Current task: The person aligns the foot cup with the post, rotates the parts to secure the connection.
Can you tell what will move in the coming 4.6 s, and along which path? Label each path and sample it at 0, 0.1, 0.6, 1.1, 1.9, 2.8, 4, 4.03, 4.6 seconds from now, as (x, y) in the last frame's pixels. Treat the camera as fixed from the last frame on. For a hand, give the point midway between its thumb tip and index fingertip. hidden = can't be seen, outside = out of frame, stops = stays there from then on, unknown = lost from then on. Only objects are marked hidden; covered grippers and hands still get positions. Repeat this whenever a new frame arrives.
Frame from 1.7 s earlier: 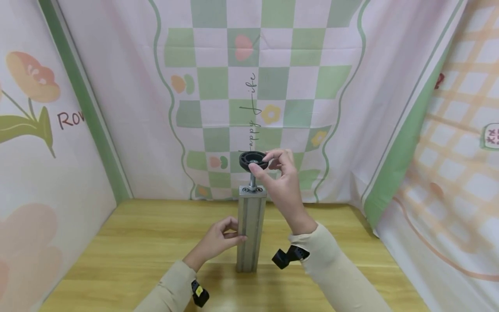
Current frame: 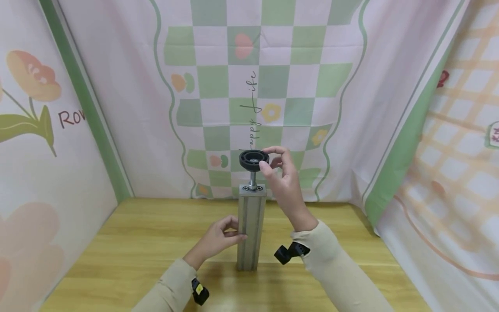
right hand: (272, 158) (271, 158) (269, 150) (272, 150) (266, 160) (274, 150) (267, 164) (267, 164) (276, 146)

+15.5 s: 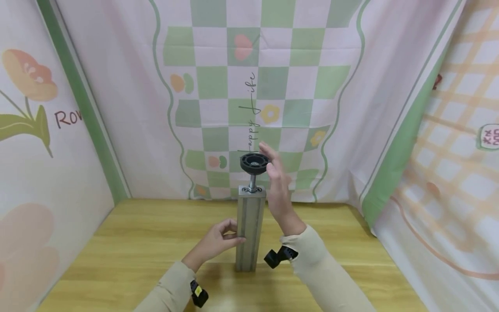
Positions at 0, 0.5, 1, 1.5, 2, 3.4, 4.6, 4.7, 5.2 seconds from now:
right hand: (274, 155) (272, 157) (271, 160) (265, 161) (275, 155) (268, 166) (272, 161) (272, 163) (267, 166)

